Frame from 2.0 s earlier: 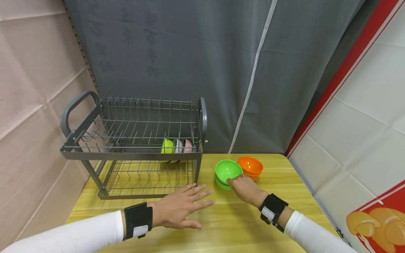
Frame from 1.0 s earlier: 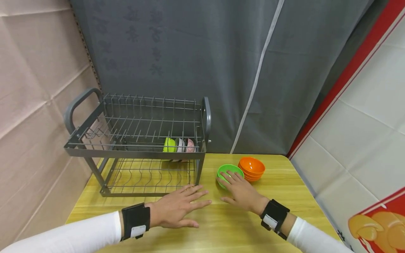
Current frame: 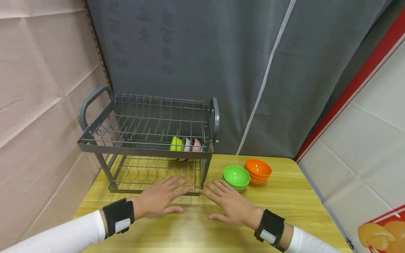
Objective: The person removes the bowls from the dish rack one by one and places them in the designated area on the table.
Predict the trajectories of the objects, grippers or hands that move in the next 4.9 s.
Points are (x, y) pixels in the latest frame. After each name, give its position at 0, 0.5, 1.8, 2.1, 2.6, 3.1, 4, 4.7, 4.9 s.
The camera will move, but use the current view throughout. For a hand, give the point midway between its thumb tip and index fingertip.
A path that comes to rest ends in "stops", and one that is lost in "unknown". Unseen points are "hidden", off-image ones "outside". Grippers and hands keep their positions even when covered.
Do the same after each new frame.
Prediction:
lime yellow-green bowl: (177, 145) (177, 145) (177, 145) (177, 145) (176, 146) (174, 148) (170, 152) (173, 167) (174, 170)
left hand: (190, 200) (182, 194) (171, 152) stops
right hand: (205, 205) (190, 209) (178, 207) (179, 206) (180, 200) stops

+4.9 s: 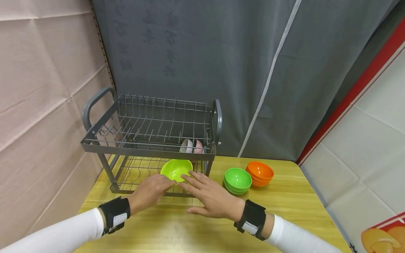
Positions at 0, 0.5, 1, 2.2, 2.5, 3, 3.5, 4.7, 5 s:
lime yellow-green bowl: (177, 171) (180, 177) (181, 182) (192, 189) (197, 190) (210, 194) (221, 194) (248, 190) (255, 189)
left hand: (173, 187) (173, 198) (173, 201) (187, 215) (191, 220) (194, 223) (199, 221) (215, 219) unknown
right hand: (183, 199) (178, 201) (185, 204) (201, 211) (205, 213) (218, 217) (228, 217) (252, 212) (258, 211)

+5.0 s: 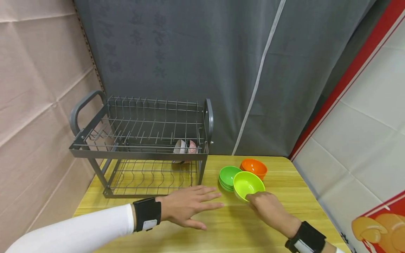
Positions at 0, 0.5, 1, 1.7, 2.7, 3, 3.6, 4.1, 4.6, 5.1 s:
lime yellow-green bowl: (249, 186) (263, 186) (264, 194) (261, 197) stops
right hand: (252, 208) (264, 206) (265, 211) (260, 216) (244, 201) (238, 203) (226, 207) (212, 212) (200, 211) (192, 210)

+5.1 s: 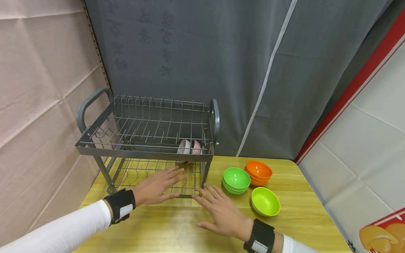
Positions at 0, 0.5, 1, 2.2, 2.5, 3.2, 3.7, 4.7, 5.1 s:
translucent ribbed bowl: (184, 149) (184, 149) (184, 149) (185, 148) (184, 148) (180, 149) (178, 161) (178, 175) (179, 180)
left hand: (184, 187) (184, 174) (182, 157) (183, 152) unknown
right hand: (195, 212) (187, 208) (184, 208) (184, 208) (185, 208) (189, 206) (190, 204) (189, 200) (185, 202)

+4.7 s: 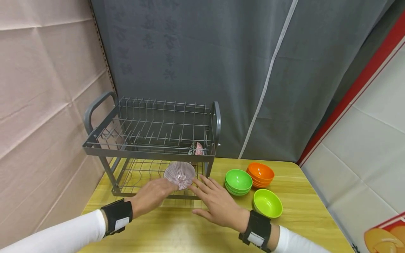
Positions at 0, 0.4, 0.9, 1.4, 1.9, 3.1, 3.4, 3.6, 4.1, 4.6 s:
translucent ribbed bowl: (180, 175) (181, 179) (183, 183) (185, 188) (189, 191) (205, 197) (209, 198) (213, 199) (223, 201) (230, 204)
left hand: (173, 192) (173, 197) (175, 202) (176, 204) (181, 211) (187, 211) (189, 212) unknown
right hand: (191, 199) (187, 202) (185, 205) (192, 208) (196, 212) (211, 217) (216, 219) (219, 220) (228, 223) (236, 226)

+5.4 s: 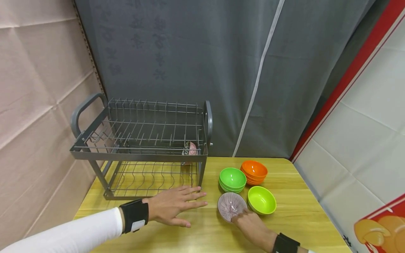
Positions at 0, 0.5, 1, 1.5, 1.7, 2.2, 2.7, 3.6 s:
left hand: (200, 217) (201, 217) (199, 216) (194, 212) (193, 210) (187, 203) (181, 189) (179, 168)
right hand: (239, 226) (229, 221) (220, 212) (215, 215) (213, 216) (206, 218) (198, 219) (187, 212)

